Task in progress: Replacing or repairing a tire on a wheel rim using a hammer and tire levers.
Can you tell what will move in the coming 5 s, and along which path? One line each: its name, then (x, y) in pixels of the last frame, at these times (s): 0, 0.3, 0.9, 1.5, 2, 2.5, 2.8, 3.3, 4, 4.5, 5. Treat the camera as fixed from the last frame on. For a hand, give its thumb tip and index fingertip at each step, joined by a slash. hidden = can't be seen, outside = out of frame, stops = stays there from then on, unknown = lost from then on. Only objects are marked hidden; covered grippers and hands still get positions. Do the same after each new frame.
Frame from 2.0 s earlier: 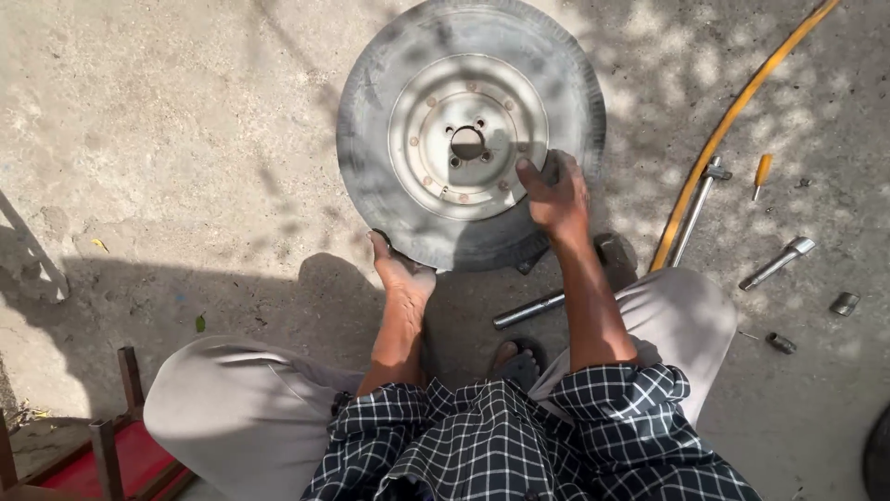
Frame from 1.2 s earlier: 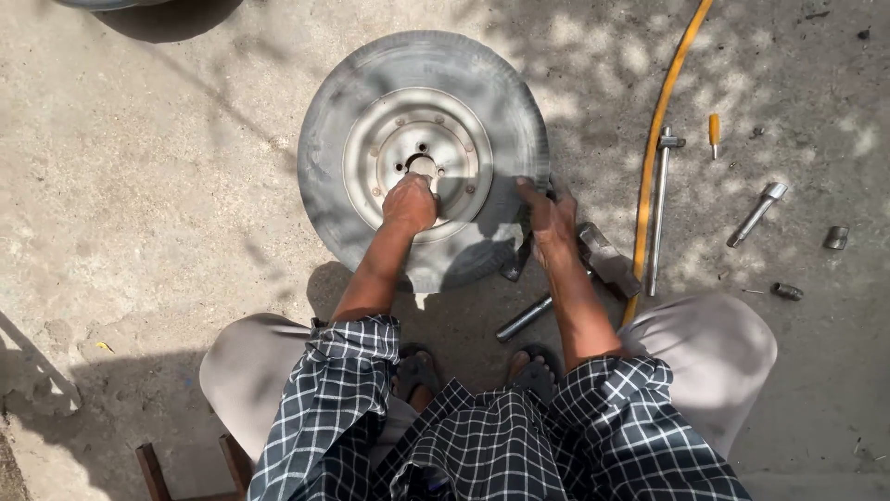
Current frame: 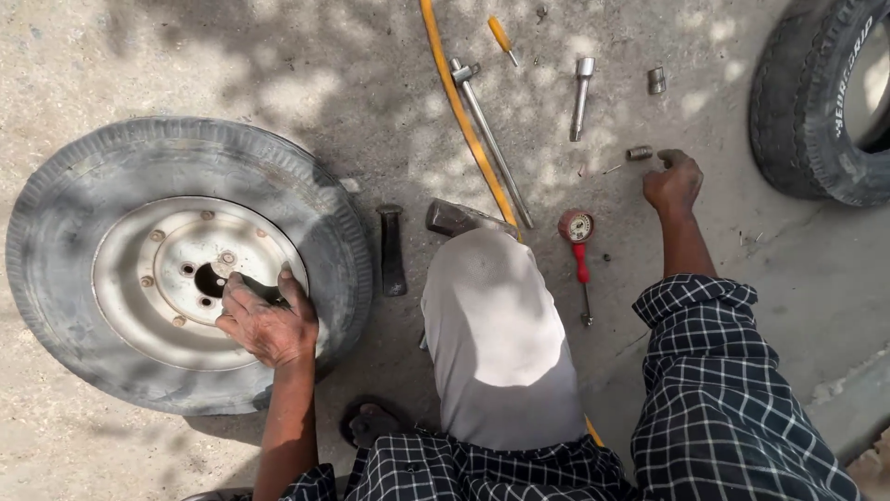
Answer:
short steel socket: (640, 153) (636, 148) (337, 200) (255, 283) (281, 277) (293, 272) stops
steel socket extension bar: (580, 99) (580, 99) (580, 99) (580, 99) (580, 99) (580, 99) (580, 99) (590, 69) (272, 229) (266, 306) (253, 330)
left hand: (288, 272)/(233, 278) (291, 278)/(239, 281) (268, 280)/(235, 263) (274, 289)/(235, 272) (276, 295)/(236, 276) (270, 296)/(238, 278) (277, 295)/(236, 274) (259, 265)/(234, 257) (259, 295)/(231, 284) (266, 299)/(230, 288) (265, 300)/(237, 282)
right hand: (646, 173)/(662, 158) (640, 160)/(647, 136) (348, 222)/(322, 192) (254, 309)/(236, 283) (266, 292)/(261, 280) (280, 289)/(269, 282) (266, 264)/(255, 246) (584, 86)/(606, 71) (274, 238)/(259, 227) (266, 319)/(257, 306) (258, 335)/(243, 327)

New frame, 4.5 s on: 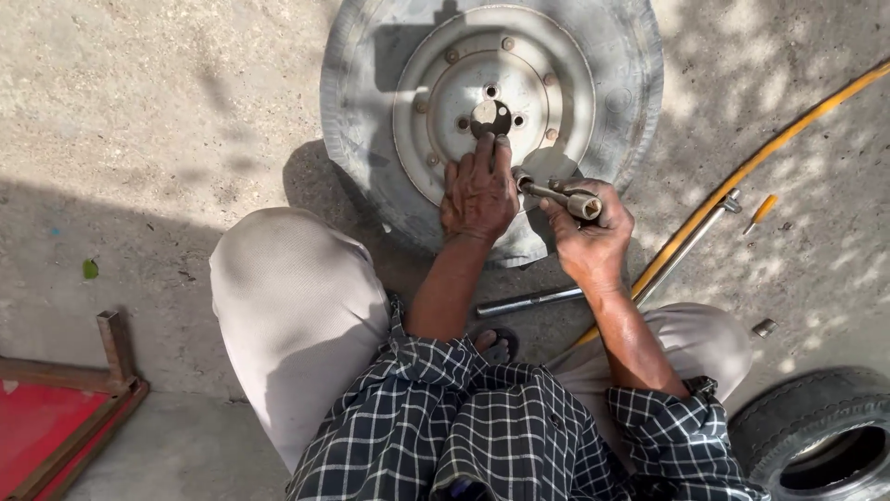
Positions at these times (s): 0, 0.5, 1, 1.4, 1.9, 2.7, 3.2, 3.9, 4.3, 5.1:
steel socket extension bar: (562, 198) (544, 204) (545, 187) (546, 181) (546, 181) (546, 181) (546, 181) (568, 172) (560, 176) (553, 172)
long steel sliding T-handle wrench: (683, 250) (683, 250) (683, 250) (683, 250) (682, 257) (781, 284) (811, 196) (595, 194) (632, 235) (675, 202)
left hand: (506, 175)/(501, 137) (507, 175)/(507, 140) (506, 171)/(508, 136) (516, 160)/(510, 134) (515, 151)/(505, 129) (511, 153)/(501, 131) (568, 110)/(560, 71) (545, 153)/(556, 140) (607, 134)/(577, 134) (575, 172)/(569, 138)
right hand: (545, 203)/(564, 192) (541, 210)/(545, 195) (555, 192)/(568, 184) (620, 211)/(666, 155) (667, 281)/(682, 273) (759, 313)/(756, 303) (769, 199)/(859, 135) (563, 191)/(592, 165) (551, 191)/(593, 166) (559, 188)/(599, 155)

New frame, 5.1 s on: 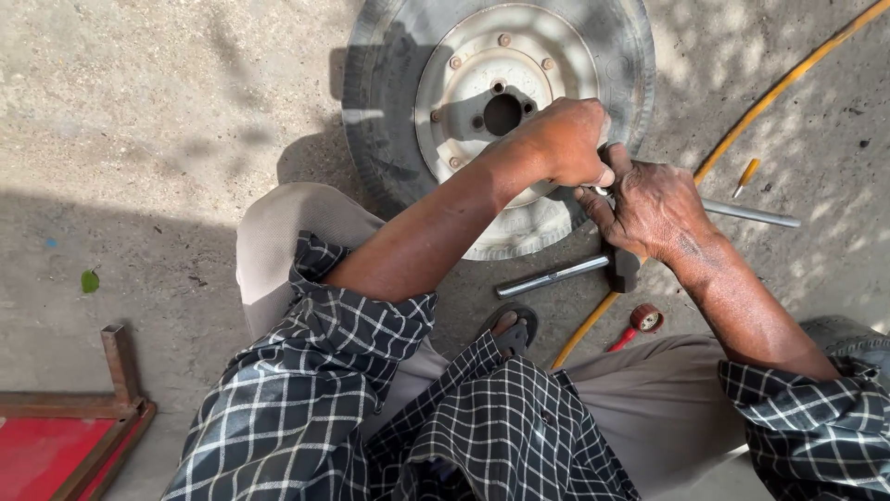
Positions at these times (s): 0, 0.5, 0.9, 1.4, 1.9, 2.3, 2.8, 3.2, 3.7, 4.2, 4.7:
gray tire on white steel rim: (499, 103) (499, 103) (501, 115) (503, 115) (486, 122) (480, 118) (462, 116) (452, 123) (459, 145) (489, 143) (495, 150)
short steel socket: (536, 176) (536, 176) (546, 174) (544, 173) (531, 173) (534, 171) hidden hidden hidden (564, 166) (564, 166)
steel socket extension bar: (574, 182) (569, 180) (571, 177) (568, 174) (550, 181) (547, 178) (543, 178) (540, 178) (536, 178) (582, 175) (582, 175)
long steel sliding T-handle wrench: (699, 205) (691, 205) (705, 204) (708, 197) (666, 224) (667, 215) (694, 155) (690, 126) (686, 148) (698, 153) (698, 153)
left hand: (599, 181)/(587, 147) (606, 140)/(567, 89) (474, 34)/outside (472, 46)/outside (435, 64)/outside (424, 80)/(337, 7) (393, 104)/(294, 68) (374, 134)/(271, 131) (390, 115)/(305, 39) (423, 133)/(343, 46) (419, 121)/(342, 39)
right hand: (581, 197)/(618, 162) (578, 198)/(599, 169) (586, 187)/(602, 176) (588, 191)/(601, 173) (557, 189)/(575, 187) (552, 206)/(569, 180) (540, 167)/(553, 147) (543, 159)/(538, 148) (538, 200)/(559, 137) (652, 348)/(626, 336) (588, 313)/(555, 332)

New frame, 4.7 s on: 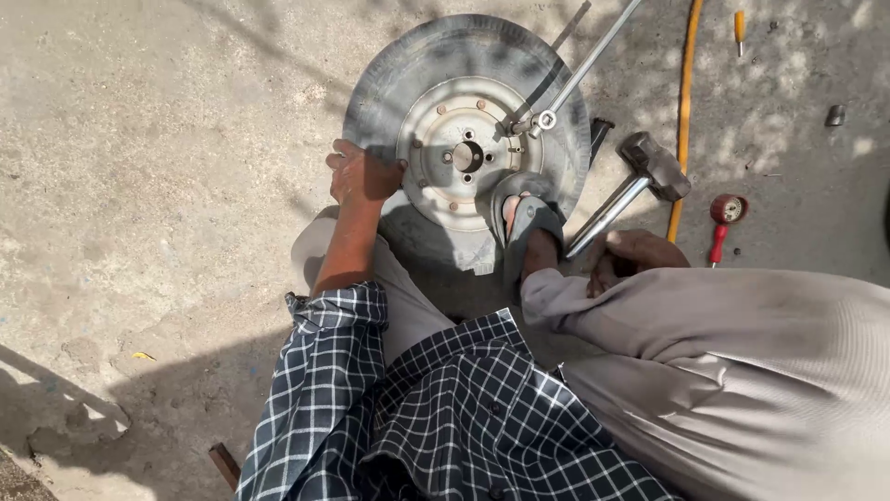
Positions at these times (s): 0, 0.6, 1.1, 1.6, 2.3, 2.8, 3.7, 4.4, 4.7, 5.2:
short steel socket: (516, 128) hidden hidden (533, 114) (534, 139) (531, 134) (552, 112) hidden hidden hidden
steel socket extension bar: (530, 125) (574, 143) (557, 141) (543, 139) (543, 162) (538, 153) (553, 127) hidden hidden hidden
long steel sliding T-handle wrench: (594, 58) (678, 11) outside (698, 107) (638, 222) (647, 184) (700, 100) outside outside (493, 120)
left hand: (407, 164)/(330, 142) (599, 169)/(566, 97) (605, 121)/(586, 121) (602, 171)/(603, 168) (579, 206)/(583, 204) (591, 176)/(585, 174) (597, 177)/(593, 162) (531, 146)/(523, 112) outside (426, 192)/(406, 204)
right hand: (614, 236)/(596, 268) outside/(716, 3) outside (785, 118)/(759, 112) (722, 247)/(710, 245) (706, 208)/(698, 205) (818, 93)/(741, 85) (551, 108)/(572, 68) (554, 98)/(586, 58) (554, 115)/(525, 109)

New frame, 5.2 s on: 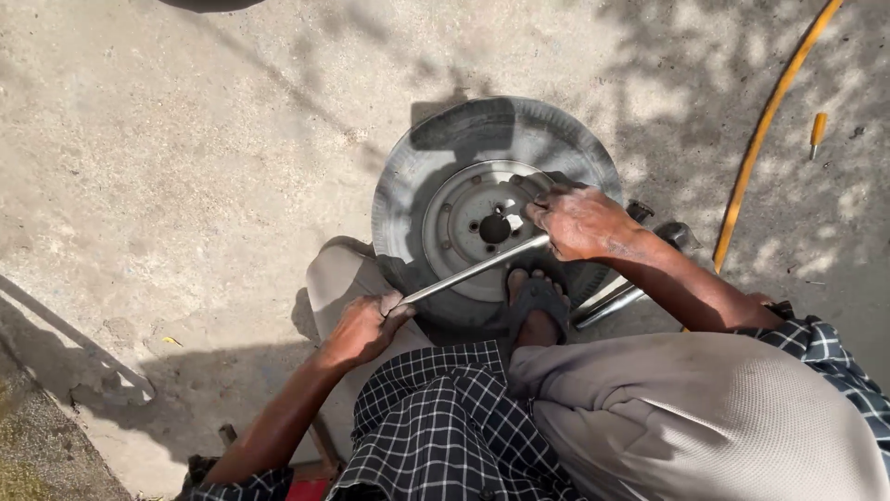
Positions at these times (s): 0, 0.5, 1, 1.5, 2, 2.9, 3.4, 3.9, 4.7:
short steel socket: hidden (548, 211) (537, 212) (535, 212) (529, 212) (548, 203) (544, 202) (539, 201) (513, 183)
steel socket extension bar: hidden (559, 228) (545, 230) (546, 232) (544, 232) (557, 220) (555, 218) (552, 217) (528, 197)
long steel sliding T-handle wrench: (476, 269) (578, 223) (577, 241) (568, 227) (571, 240) (588, 216) (560, 222) (583, 244) (533, 189)
left hand: (412, 309)/(395, 311) (531, 291)/(526, 300) (514, 300)/(503, 260) (527, 340)/(516, 286) (402, 314)/(382, 295) (388, 266)/(377, 254) stops
right hand: (558, 236)/(532, 220) (572, 238)/(547, 183) (559, 255)/(525, 243) (526, 267)/(603, 185) (557, 259)/(531, 244) (553, 254)/(553, 252) (576, 231)/(548, 206) (564, 248)/(565, 204) (531, 206)/(548, 194)

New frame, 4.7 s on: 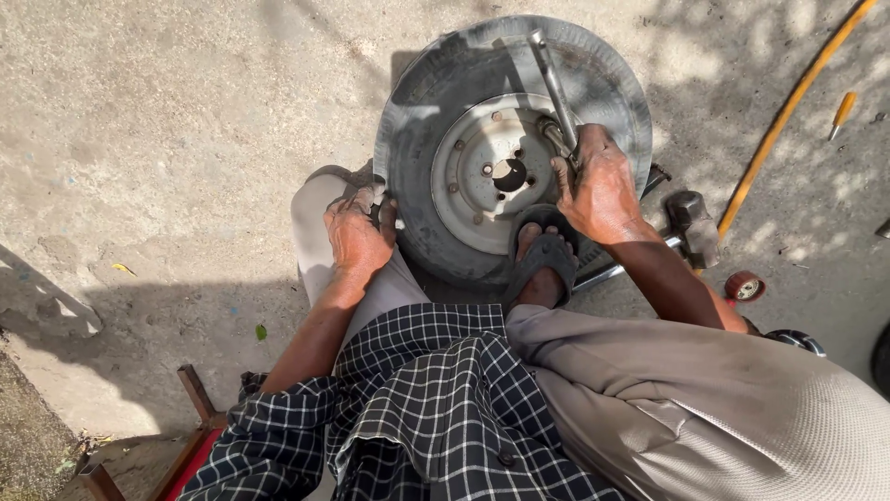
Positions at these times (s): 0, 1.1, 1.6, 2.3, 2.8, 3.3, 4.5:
long steel sliding T-handle wrench: (569, 136) (629, 222) (657, 246) (699, 176) (514, 68) (474, 170) (566, 153)
left hand: (394, 205)/(384, 190) (590, 173)/(586, 173) (594, 215)/(584, 181) (593, 213)/(584, 196) (499, 180)/(485, 162) (416, 185)/(412, 173) (536, 287)/(527, 267)
right hand: (563, 155)/(585, 145) (633, 250)/(642, 238) (686, 377)/(708, 351) outside/(856, 123) (542, 171)/(564, 98) (557, 169)/(526, 125) (589, 189)/(575, 124)

